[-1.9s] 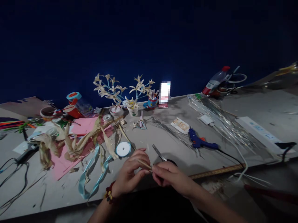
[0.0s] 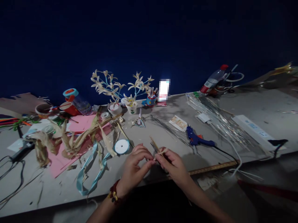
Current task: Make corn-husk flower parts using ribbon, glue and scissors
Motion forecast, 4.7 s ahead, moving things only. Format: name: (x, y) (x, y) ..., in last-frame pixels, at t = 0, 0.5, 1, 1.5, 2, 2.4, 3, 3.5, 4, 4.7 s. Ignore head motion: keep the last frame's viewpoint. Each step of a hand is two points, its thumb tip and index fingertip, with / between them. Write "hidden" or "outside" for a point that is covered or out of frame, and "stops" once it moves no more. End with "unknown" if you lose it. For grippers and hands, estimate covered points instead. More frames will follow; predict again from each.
black-handled scissors: (154, 147) (154, 147) (154, 147) (154, 147) (154, 147) (154, 147) (154, 147) (154, 147) (162, 158) (165, 162)
thin wooden stick: (161, 155) (160, 155) (152, 159) (154, 163) (165, 162) (179, 158) (177, 142) stops
pale corn-husk strip: (155, 159) (160, 152) (159, 156) (153, 164) (155, 160) (159, 157) (149, 145) (148, 144) (140, 148) (137, 144)
left hand: (155, 161)/(153, 163) (149, 160)/(150, 164) (149, 159)/(148, 164) (150, 162)/(150, 168) (146, 157)/(145, 161) (144, 155)/(143, 158) (142, 151)/(141, 152) (148, 155)/(146, 156) (145, 153)/(142, 153) (140, 146)/(138, 150)
right hand: (156, 156)/(157, 163) (158, 153)/(157, 161) (152, 161)/(154, 172) (154, 159)/(160, 175) (165, 156)/(172, 175) (178, 151)/(186, 172) (165, 151)/(164, 153) (146, 151)/(148, 154) (171, 167)/(170, 164) (166, 171)/(165, 170)

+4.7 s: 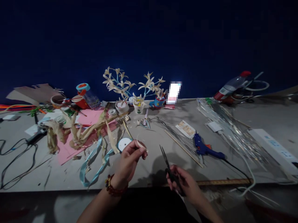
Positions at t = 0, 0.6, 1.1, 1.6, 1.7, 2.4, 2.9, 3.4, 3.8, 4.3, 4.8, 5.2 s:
black-handled scissors: (168, 167) (161, 168) (160, 168) (166, 166) (171, 161) (171, 157) (161, 164) (159, 164) (158, 162) (165, 166) (169, 170) (179, 162)
pale corn-husk strip: (141, 145) (146, 148) (146, 147) (146, 148) (147, 148) (160, 164) (153, 150) (153, 152) (153, 151) (155, 155) (156, 157) (162, 165)
left hand: (144, 148)/(142, 151) (153, 152)/(149, 155) (152, 152)/(148, 155) (151, 153)/(148, 157) (153, 153)/(149, 157) (155, 163)/(157, 163) (152, 152)/(151, 158) (153, 152)/(152, 158) (153, 152)/(152, 158) (157, 156)/(153, 161) (158, 159)/(153, 163) (162, 165)/(161, 168)
right hand: (168, 177)/(167, 175) (162, 180)/(162, 175) (163, 183)/(162, 177) (162, 173)/(166, 173) (163, 170)/(165, 165) (161, 166)/(165, 160) (157, 173)/(160, 172) (156, 173)/(160, 172) (156, 173)/(160, 172) (166, 177)/(168, 178) (164, 180)/(174, 179) (162, 168)/(167, 161)

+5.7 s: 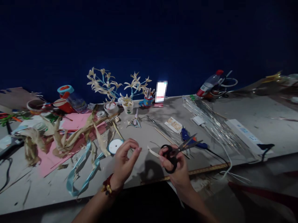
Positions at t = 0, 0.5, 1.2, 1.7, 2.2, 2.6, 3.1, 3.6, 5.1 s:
black-handled scissors: (177, 152) (168, 152) (154, 164) (154, 164) (154, 164) (154, 164) (153, 163) (159, 146) (156, 154)
pale corn-husk strip: (154, 152) (148, 147) (143, 142) (146, 142) (144, 142) (144, 142) (142, 148) (146, 155) (142, 149)
left hand: (141, 146)/(140, 151) (149, 151)/(149, 154) (144, 149)/(143, 155) (145, 150)/(144, 155) (146, 150)/(143, 156) (146, 150)/(143, 156) (144, 150)/(141, 156) (145, 156)/(144, 160) (143, 154)/(141, 155)
right hand: (160, 155)/(168, 150) (153, 156)/(159, 152) (149, 174)/(156, 175) (149, 174)/(157, 174) (149, 172)/(158, 175) (150, 173)/(159, 176) (149, 170)/(160, 173) (150, 158)/(153, 150) (149, 162)/(153, 159)

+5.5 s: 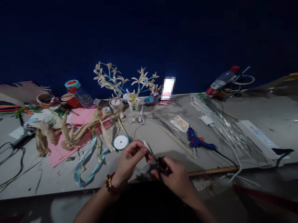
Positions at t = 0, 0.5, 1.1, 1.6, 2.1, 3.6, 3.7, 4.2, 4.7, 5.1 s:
black-handled scissors: (157, 161) (157, 161) (157, 161) (157, 161) (158, 161) (163, 157) (163, 155) (164, 154) (164, 153) (166, 152)
pale corn-husk strip: (145, 145) (145, 145) (146, 145) (145, 145) (146, 146) (148, 148) (147, 148) (141, 129) stops
pale corn-husk strip: (136, 131) (136, 131) (136, 131) (136, 131) (136, 131) (136, 131) (136, 131) (138, 128) (140, 125) (141, 124)
left hand: (147, 148)/(145, 151) (147, 149)/(146, 151) (148, 149)/(146, 152) (147, 150)/(146, 152) (148, 152)/(147, 154) (150, 153)/(147, 157) (148, 150)/(145, 155) (139, 131)/(140, 134) (140, 126)/(139, 127) (140, 124)/(141, 125)
right hand: (153, 168)/(162, 170) (153, 169)/(164, 171) (153, 168)/(164, 172) (154, 168)/(165, 172) (154, 168)/(165, 172) (157, 162)/(165, 164) (157, 161)/(165, 163) (159, 157)/(167, 162) (160, 157)/(168, 161) (162, 156)/(168, 160)

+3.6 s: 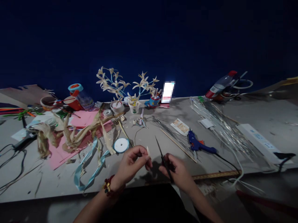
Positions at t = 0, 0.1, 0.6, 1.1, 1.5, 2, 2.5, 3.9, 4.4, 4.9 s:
black-handled scissors: (163, 160) (163, 159) (164, 157) (165, 156) (167, 155) (175, 151) (169, 159) (154, 169) (156, 169) (158, 169)
pale corn-husk strip: (148, 151) (148, 151) (142, 132) stops
pale corn-husk strip: (136, 134) (136, 134) (139, 130) (141, 128) (142, 126) (157, 158) (145, 154) (138, 146) (140, 145) (141, 146)
left hand: (150, 156)/(147, 160) (148, 153)/(146, 158) (140, 134)/(141, 137) (140, 129)/(139, 130) (140, 127)/(142, 128) (146, 154)/(150, 156) (149, 164)/(148, 166) (142, 152)/(141, 155) (145, 154)/(144, 158) (147, 156)/(146, 163)
right hand: (157, 166)/(166, 168) (158, 164)/(166, 167) (160, 160)/(167, 165) (160, 160)/(168, 165) (163, 159)/(168, 163) (160, 164)/(163, 153) (151, 169)/(157, 161) (153, 185)/(158, 180) (155, 186)/(160, 181) (154, 186)/(165, 179)

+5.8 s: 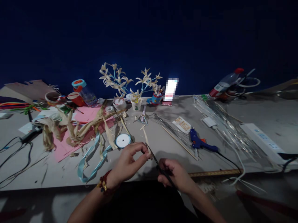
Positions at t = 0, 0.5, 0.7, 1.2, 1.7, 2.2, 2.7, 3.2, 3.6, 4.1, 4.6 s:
black-handled scissors: (160, 165) (160, 165) (160, 165) (168, 145) (171, 144) (175, 149) (165, 155) (164, 164) (166, 165) (168, 161) (168, 162)
pale corn-husk strip: (146, 139) (147, 140) (148, 140) (153, 156) (154, 153) (153, 151) (148, 147) stops
left hand: (150, 153)/(148, 159) (151, 153)/(150, 160) (151, 152)/(149, 159) (151, 154)/(150, 158) (151, 150)/(151, 153) (155, 152)/(153, 152) (151, 149)/(149, 150) (153, 151)/(149, 153) (152, 152)/(149, 153) (151, 153)/(149, 154) (150, 151)/(148, 151)
right hand: (155, 180)/(166, 174) (156, 179)/(166, 175) (158, 177)/(166, 174) (155, 157)/(159, 149) (157, 155)/(161, 149) (158, 151)/(164, 148) (160, 169)/(165, 162) (162, 182)/(169, 173) (164, 180)/(175, 174) (167, 172)/(176, 168) (166, 171)/(177, 168)

